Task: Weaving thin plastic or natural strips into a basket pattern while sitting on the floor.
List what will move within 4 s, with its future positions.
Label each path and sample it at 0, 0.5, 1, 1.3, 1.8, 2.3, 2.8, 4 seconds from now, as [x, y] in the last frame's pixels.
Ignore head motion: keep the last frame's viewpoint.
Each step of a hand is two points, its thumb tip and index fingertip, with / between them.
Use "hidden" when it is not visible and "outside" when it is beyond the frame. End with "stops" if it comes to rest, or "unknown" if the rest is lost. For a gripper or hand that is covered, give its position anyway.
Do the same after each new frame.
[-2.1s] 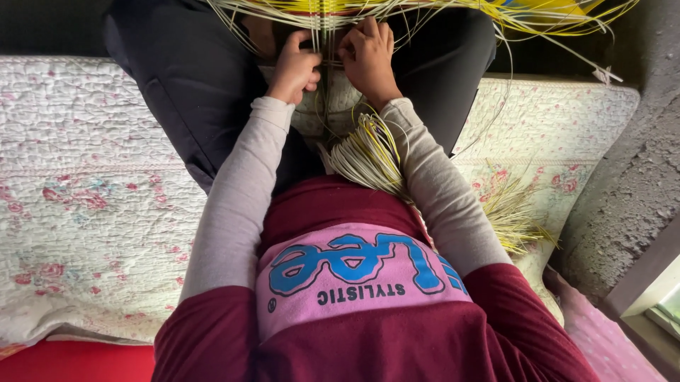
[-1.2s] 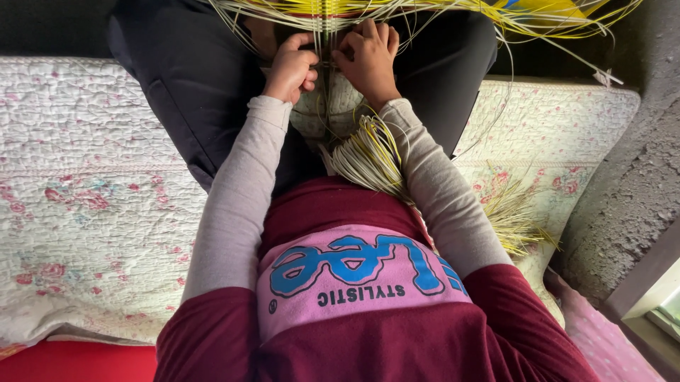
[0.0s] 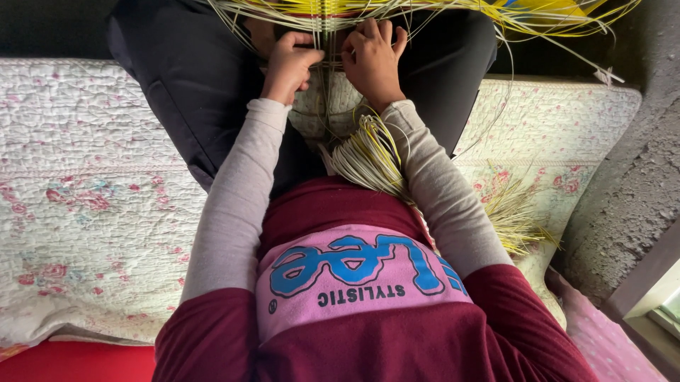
thin white weaving strip: [327, 64] [330, 65] [327, 64] [327, 64] [290, 66] [260, 62] [317, 60] [313, 58]
left hand: [317, 55]/[313, 41] [311, 55]/[305, 34] [307, 57]/[308, 35] [306, 55]/[306, 33] [241, 76]/[240, 59] [176, 44]/[175, 13] [296, 54]/[299, 60] [284, 51]/[286, 48]

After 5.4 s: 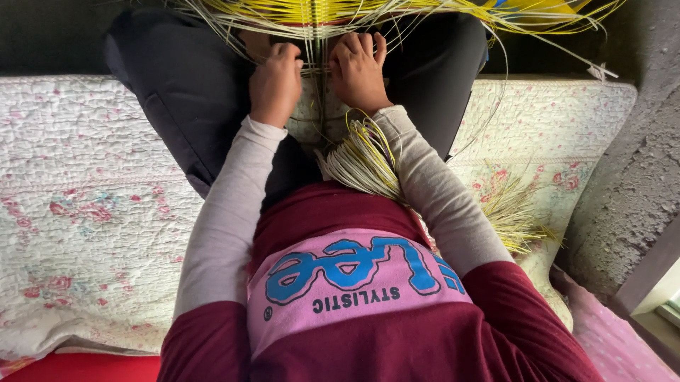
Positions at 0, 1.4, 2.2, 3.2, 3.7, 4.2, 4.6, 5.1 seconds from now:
thin white weaving strip: [314, 68] [315, 67] [320, 58] [319, 58] [323, 73] [317, 64] [316, 62] [328, 42]
left hand: [296, 62]/[293, 57] [293, 63]/[294, 66] [250, 64]/[251, 66] [229, 54]/[220, 19] [282, 64]/[283, 55] [280, 60]/[285, 55] [279, 57]/[284, 53] [317, 36]/[316, 27]
right hand: [334, 62]/[335, 58] [332, 61]/[334, 56] [395, 53]/[396, 54] [404, 56]/[408, 29] [396, 66]/[396, 52] [352, 76]/[338, 67] [357, 69]/[356, 59] [342, 43]/[344, 41]

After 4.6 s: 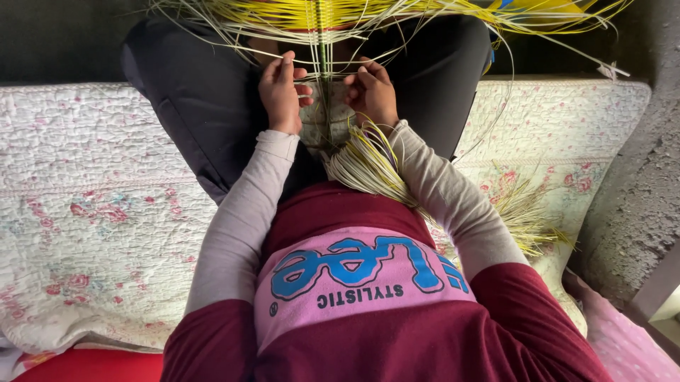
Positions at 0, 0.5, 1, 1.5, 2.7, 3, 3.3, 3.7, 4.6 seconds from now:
yellow and white woven piece with green ribs: [319, 18] [319, 18] [319, 18] [321, 24] [343, 39] stops
thin white weaving strip: [323, 63] [332, 40] outside [381, 41] [279, 69] [269, 75] [270, 72] [294, 18] [290, 21]
left hand: [286, 58]/[291, 55] [320, 34]/[319, 26] [279, 82]/[276, 75] [305, 86]/[311, 75] [283, 76]/[281, 63] [283, 79]/[283, 73] [288, 76]/[286, 65] [320, 34]/[320, 21] [315, 38]/[314, 29]
right hand: [363, 68]/[362, 58] [346, 42]/[348, 40] [358, 32]/[358, 27] [407, 36]/[409, 35] [351, 62]/[353, 61] [349, 55]/[354, 53] [347, 54]/[351, 54] [377, 27]/[385, 18] [357, 60]/[357, 63]

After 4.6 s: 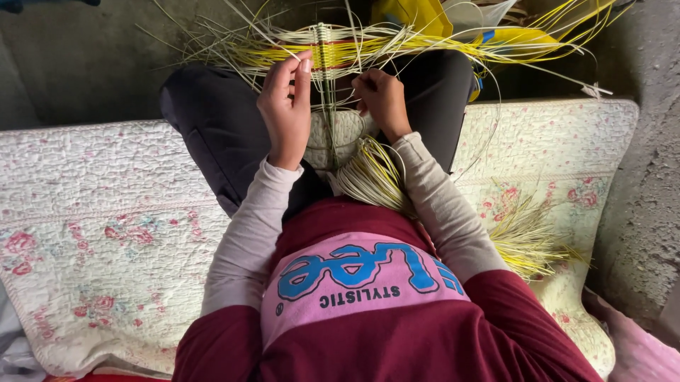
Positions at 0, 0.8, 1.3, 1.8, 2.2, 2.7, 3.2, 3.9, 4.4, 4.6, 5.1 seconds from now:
yellow and white woven piece with green ribs: [323, 55] [323, 55] [323, 55] [323, 55] [323, 55] [323, 55] [323, 55] [323, 55] [331, 30] [329, 36] [323, 35]
thin white weaving strip: [292, 55] [328, 2] outside outside hidden hidden [178, 104] [267, 70] [278, 79] [279, 84] [278, 87]
left hand: [311, 67]/[310, 59] [325, 34]/[326, 12] unknown
right hand: [355, 85]/[356, 88] [327, 59]/[329, 49] [344, 2]/outside outside outside outside outside [353, 65]/[344, 64] [346, 73]/[342, 78] [348, 82]/[342, 84] [343, 82]/[341, 82]

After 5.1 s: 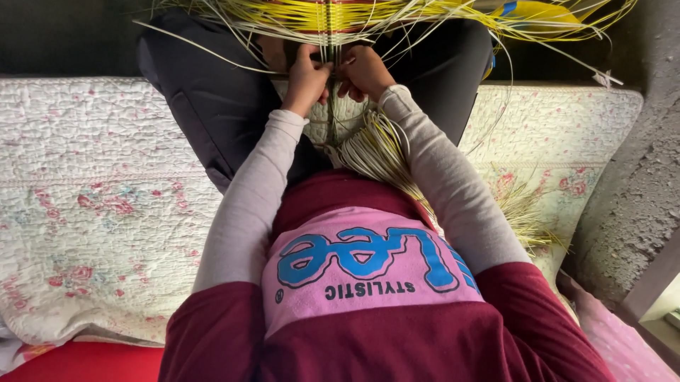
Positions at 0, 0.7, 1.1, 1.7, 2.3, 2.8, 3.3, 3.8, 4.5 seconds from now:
yellow and white woven piece with green ribs: [328, 18] [331, 55] [331, 55] [331, 55] [331, 55] [331, 55] [331, 55] [335, 52] [333, 41]
thin white weaving strip: [271, 72] [291, 69] [300, 67] [311, 49] [311, 49] hidden hidden hidden hidden
thin white weaving strip: hidden hidden [389, 111] [369, 94] [345, 64] [327, 42] [300, 51] [325, 51] [277, 80]
left hand: [329, 68]/[319, 51] [354, 79]/[353, 77] [379, 119]/[378, 112] [347, 71]/[351, 87] [25, 43]/[17, 32] [327, 40]/[329, 22] [262, 25]/[255, 41] [321, 63]/[318, 48] [302, 124]/[304, 127]
right hand: [343, 70]/[340, 70] [372, 38]/[363, 34] [366, 41]/[358, 36] [389, 85]/[393, 113] unknown

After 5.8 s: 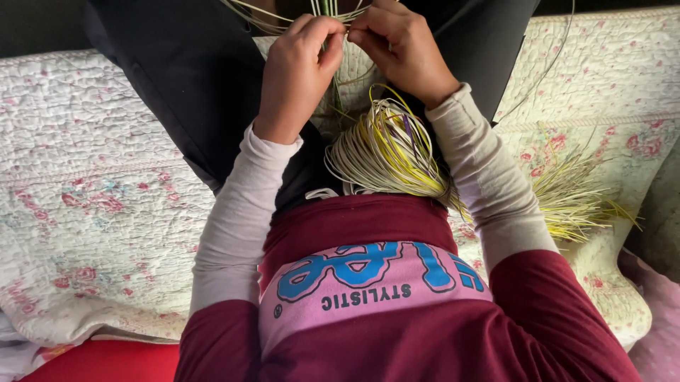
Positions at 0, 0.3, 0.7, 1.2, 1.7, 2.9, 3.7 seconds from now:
thin white weaving strip: [346, 30] [317, 22] [338, 21] [337, 16] [337, 16] [343, 20] [339, 22]
left hand: [338, 40]/[339, 32] [272, 14]/[271, 2] [317, 18]/[318, 9] [318, 4]/[313, 1] outside/[309, 17] [318, 5]/outside [328, 8]/[327, 9]
right hand: [356, 39]/[355, 36] outside [357, 12]/[354, 4] [358, 22]/outside outside outside [350, 1]/outside

